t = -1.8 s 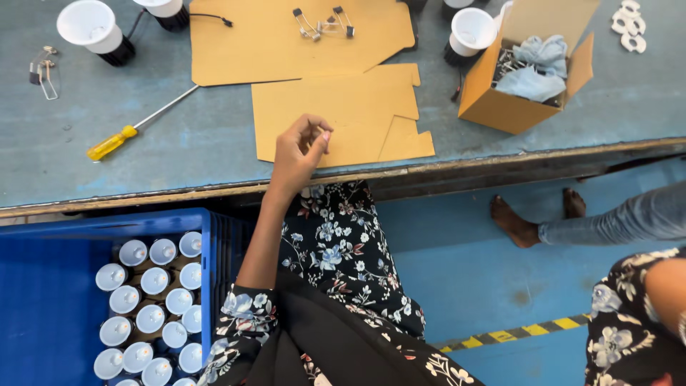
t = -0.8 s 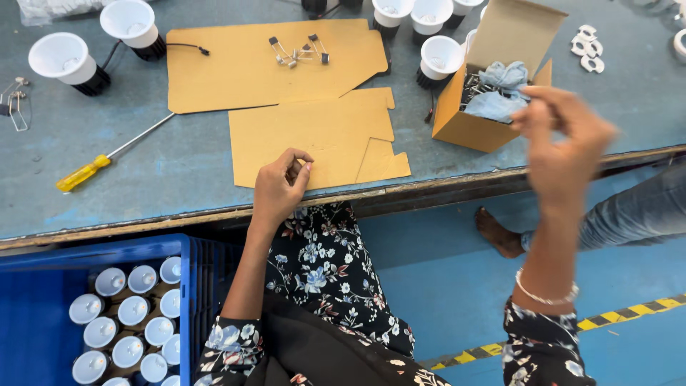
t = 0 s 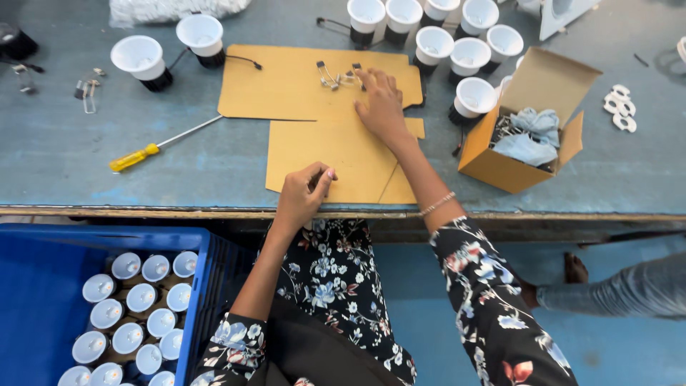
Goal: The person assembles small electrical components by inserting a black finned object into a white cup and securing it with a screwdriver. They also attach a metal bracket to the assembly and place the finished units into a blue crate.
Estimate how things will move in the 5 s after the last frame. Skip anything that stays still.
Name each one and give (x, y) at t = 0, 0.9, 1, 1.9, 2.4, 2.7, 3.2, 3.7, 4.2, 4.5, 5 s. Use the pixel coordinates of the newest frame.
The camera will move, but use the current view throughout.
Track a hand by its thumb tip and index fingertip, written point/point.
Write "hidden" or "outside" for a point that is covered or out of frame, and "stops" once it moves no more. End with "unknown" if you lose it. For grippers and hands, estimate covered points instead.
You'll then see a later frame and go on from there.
white downlight with black finned base: (364, 19) outside (346, 25) (315, 130) (315, 130) (315, 130) (315, 130) (315, 130) (315, 130) (315, 130) (313, 123)
metal spring clip: (353, 79) (341, 85) (341, 85) (341, 85) (369, 91) (359, 198) hidden hidden hidden hidden (392, 222)
left hand: (331, 171)/(332, 179) (305, 177)/(307, 184) (301, 172)/(304, 177) (302, 167)/(310, 167) (296, 165)/(304, 166) (335, 202)/(340, 187) (376, 246)/(377, 238) (378, 236)/(378, 233) (378, 229)/(377, 230) (375, 224)/(372, 223) (344, 144)/(298, 120)
right hand: (358, 103)/(359, 76) (372, 16)/(376, 14) (363, 46)/(365, 36) (356, 103)/(344, 83) (364, 86)/(359, 89) (369, 199)/(367, 205) (382, 254)/(374, 250) (383, 241)/(381, 235) (383, 239)/(376, 235) (376, 242)/(371, 226) (386, 240)/(381, 230)

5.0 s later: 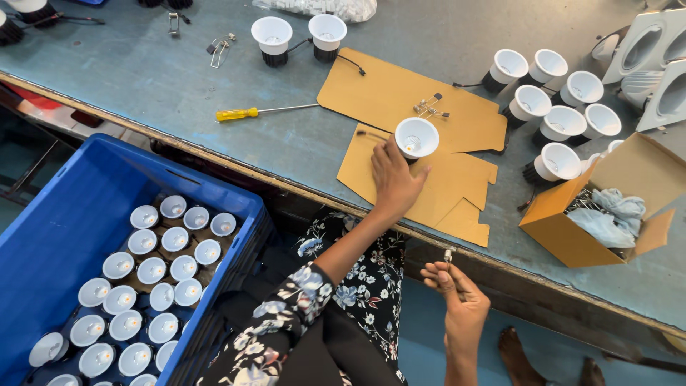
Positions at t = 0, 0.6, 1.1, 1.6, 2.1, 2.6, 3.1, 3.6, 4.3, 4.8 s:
white downlight with black finned base: (415, 140) (426, 183) (424, 195) (438, 209) (442, 213) (443, 211) (430, 206) (352, 280) (343, 290) (347, 293)
metal spring clip: (447, 258) (456, 267) (439, 242) (427, 215) (428, 218) (434, 221) (429, 216) (352, 289) stops
left hand: (427, 169)/(395, 134) (417, 198)/(417, 161) (416, 210)/(416, 180) (421, 223)/(435, 197) (425, 211)/(437, 201) (434, 208)/(437, 204) (425, 210)/(428, 203) (352, 279)/(354, 273) (346, 285)/(351, 277) (344, 294)/(347, 285)
right hand: (441, 272)/(438, 261) (449, 278)/(441, 269) (438, 257)/(424, 251) (432, 229)/(421, 227) (429, 230)/(415, 229) (431, 229)/(426, 226) (426, 230)/(441, 196) (352, 295)/(361, 271) (351, 294)/(349, 277) (351, 298)/(349, 286)

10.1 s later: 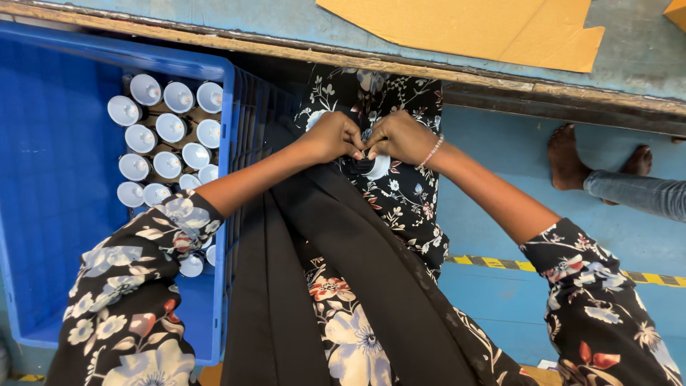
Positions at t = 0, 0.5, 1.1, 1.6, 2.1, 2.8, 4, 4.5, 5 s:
white downlight with black finned base: (369, 165) (374, 156) (467, 42) outside outside outside outside outside outside
metal spring clip: (364, 152) (374, 150) (503, 22) outside outside outside outside outside outside
left hand: (359, 158)/(362, 149) (362, 140)/(365, 130) (592, 81)/(574, 72) (626, 18)/outside outside outside unknown
right hand: (371, 155)/(365, 146) (383, 160)/(377, 141) (512, 38)/(514, 7) outside outside (446, 7)/(458, 3) (442, 13)/(453, 11) (443, 10)/(449, 14) outside/(461, 13)

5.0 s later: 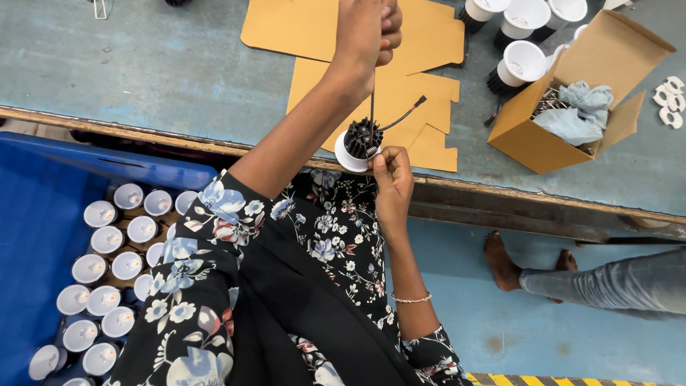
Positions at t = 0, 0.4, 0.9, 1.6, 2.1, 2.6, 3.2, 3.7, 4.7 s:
white downlight with black finned base: (359, 145) (357, 147) (359, 144) (360, 128) (355, 96) stops
yellow-handled screwdriver: (373, 86) (371, 77) (371, 83) (207, 4) (193, 79) (201, 76) stops
metal spring clip: (373, 153) (372, 154) (373, 152) (375, 131) hidden hidden hidden hidden hidden
metal spring clip: (368, 22) (368, 22) (368, 22) (368, 22) (368, 22) (368, 22) (386, 15) (394, 26) (406, 45)
metal spring clip: (370, 44) (370, 44) (370, 44) (370, 44) (370, 44) (386, 32) (408, 13) (423, 20) (428, 22)
left hand: outside/(376, 20) outside/(370, 24) outside/(368, 26) outside (169, 70)/(154, 56) (283, 93)/(276, 77) (280, 95)/(279, 85) (276, 95)/(280, 89) (278, 89)/(283, 88)
right hand: (378, 155)/(377, 161) (378, 155)/(378, 158) (367, 159)/(378, 153) (343, 133)/(379, 111) (371, 88)/(357, 54) (385, 35)/(390, 27) (417, 13)/(413, 13) (432, 13)/(429, 8) (439, 16)/(435, 10)

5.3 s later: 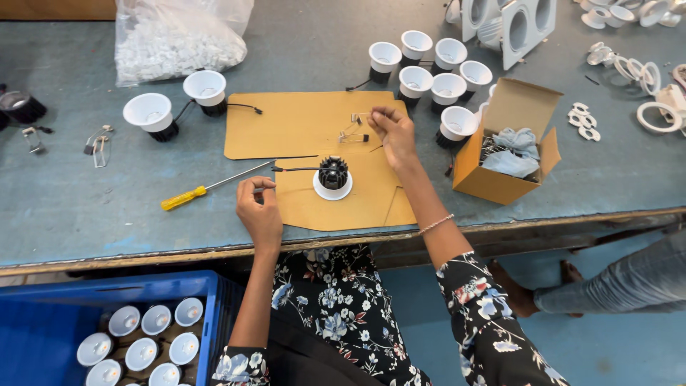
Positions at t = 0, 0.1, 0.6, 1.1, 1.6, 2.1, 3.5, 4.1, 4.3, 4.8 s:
metal spring clip: (353, 134) (353, 134) (353, 134) (353, 134) (359, 141) (374, 126) (364, 138) (354, 118) (355, 133) (363, 141)
metal spring clip: (363, 117) (368, 116) (375, 124) (376, 115) (374, 112) (380, 108) (383, 129) (376, 125) (376, 128) (384, 126)
left hand: (267, 188)/(271, 186) (267, 188)/(271, 186) (267, 188)/(272, 187) (269, 189)/(273, 188) (269, 189)/(273, 188) (269, 190)/(273, 189) (351, 111)/(350, 111) (357, 104)/(351, 113) (356, 115)/(345, 118) (365, 124)/(358, 124)
right hand: (376, 116)/(374, 112) (376, 114)/(373, 110) (381, 118)/(379, 114) (360, 143)/(355, 132) (376, 105)/(376, 104) (381, 105)/(389, 109) (384, 126)/(382, 125) (380, 129)/(373, 131) (383, 130)/(379, 133) (389, 129)/(381, 129)

